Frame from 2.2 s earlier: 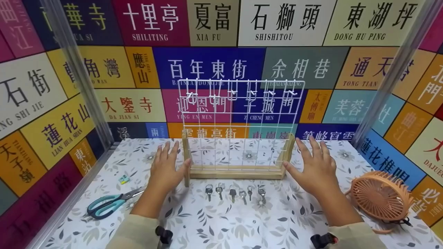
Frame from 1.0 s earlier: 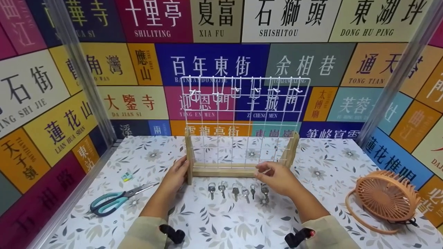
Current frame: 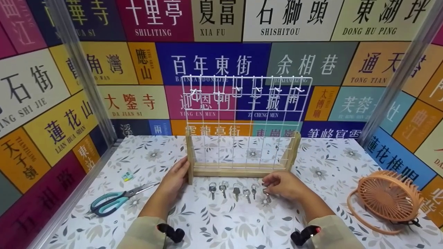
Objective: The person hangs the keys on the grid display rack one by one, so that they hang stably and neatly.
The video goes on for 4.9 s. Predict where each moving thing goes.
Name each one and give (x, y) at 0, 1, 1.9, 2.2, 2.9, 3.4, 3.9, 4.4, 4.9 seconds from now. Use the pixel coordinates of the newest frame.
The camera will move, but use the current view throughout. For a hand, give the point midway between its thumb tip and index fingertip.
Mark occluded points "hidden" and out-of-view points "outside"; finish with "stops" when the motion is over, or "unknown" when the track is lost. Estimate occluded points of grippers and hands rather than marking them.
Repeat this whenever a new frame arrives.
silver key with ring: (267, 193) (257, 169) (226, 152) (213, 136) (190, 109) (194, 104) stops
right hand: (269, 183) (259, 161) (229, 140) (218, 123) (199, 96) (200, 96) (218, 125) (247, 147) (252, 153)

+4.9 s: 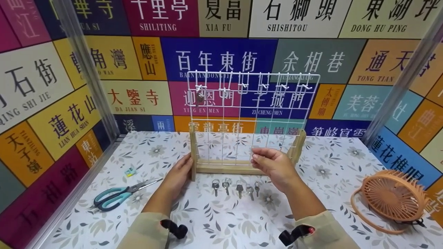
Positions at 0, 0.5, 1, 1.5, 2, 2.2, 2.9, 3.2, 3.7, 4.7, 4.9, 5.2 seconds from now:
small silver key with ring: (257, 188) (257, 188) (257, 188) (257, 188) (257, 185) (257, 179) (249, 167) (243, 158) (234, 122) (225, 99) (226, 98) (224, 94)
right hand: (257, 151) (259, 166) (262, 176) (261, 180) (261, 175) (261, 171) (254, 159) (248, 150) (240, 114) (232, 91) (234, 94) (242, 112)

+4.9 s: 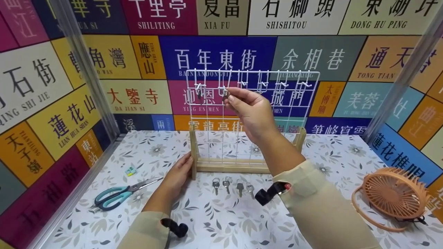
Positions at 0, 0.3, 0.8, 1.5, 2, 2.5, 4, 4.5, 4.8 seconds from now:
round-headed silver key with ring: (251, 189) (251, 189) (251, 189) (251, 189) (251, 189) (250, 189) (248, 164) (245, 140) (245, 115)
right hand: (233, 92) (242, 111) (255, 141) (254, 163) (253, 174) (252, 180) (253, 154) (253, 127) (252, 105)

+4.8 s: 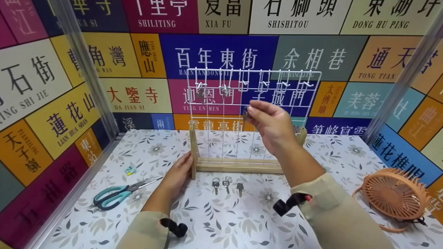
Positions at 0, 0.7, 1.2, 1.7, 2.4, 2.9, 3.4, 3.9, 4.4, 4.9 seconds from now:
round-headed silver key with ring: (246, 115) (245, 92) stops
dark square-headed key with ring: (239, 187) (239, 187) (239, 187) (239, 187) (239, 187) (239, 187) (240, 187) (240, 190) (245, 170) (250, 152)
right hand: (253, 104) (255, 80) (253, 88) (248, 134) (247, 159) (244, 172) (244, 178) (244, 181) (248, 160) (257, 140)

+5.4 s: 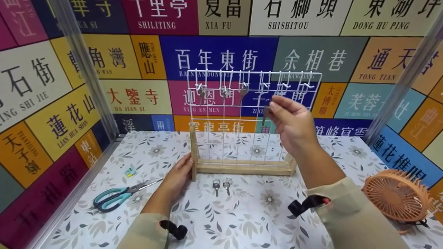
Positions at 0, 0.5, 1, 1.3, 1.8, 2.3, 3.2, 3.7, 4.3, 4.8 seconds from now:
dark square-headed key with ring: (266, 113) (266, 99) (265, 98) (263, 95) stops
silver key with ring: (226, 186) (226, 186) (226, 186) (226, 186) (226, 186) (226, 186) (226, 186) (227, 186) (227, 171) (234, 155)
right hand: (274, 99) (276, 84) (274, 86) (271, 102) (246, 137) (235, 152) (233, 170) (232, 176) (232, 164) (244, 145)

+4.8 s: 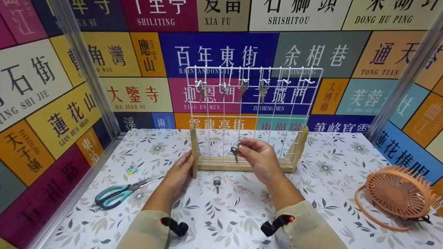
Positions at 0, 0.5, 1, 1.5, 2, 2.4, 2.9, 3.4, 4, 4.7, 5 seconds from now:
silver key with ring: (235, 152) (261, 127) (284, 99) (284, 92) stops
right hand: (244, 142) (270, 116) (297, 84) (297, 81) (285, 103) (267, 130) (243, 150) (221, 159) (221, 171) stops

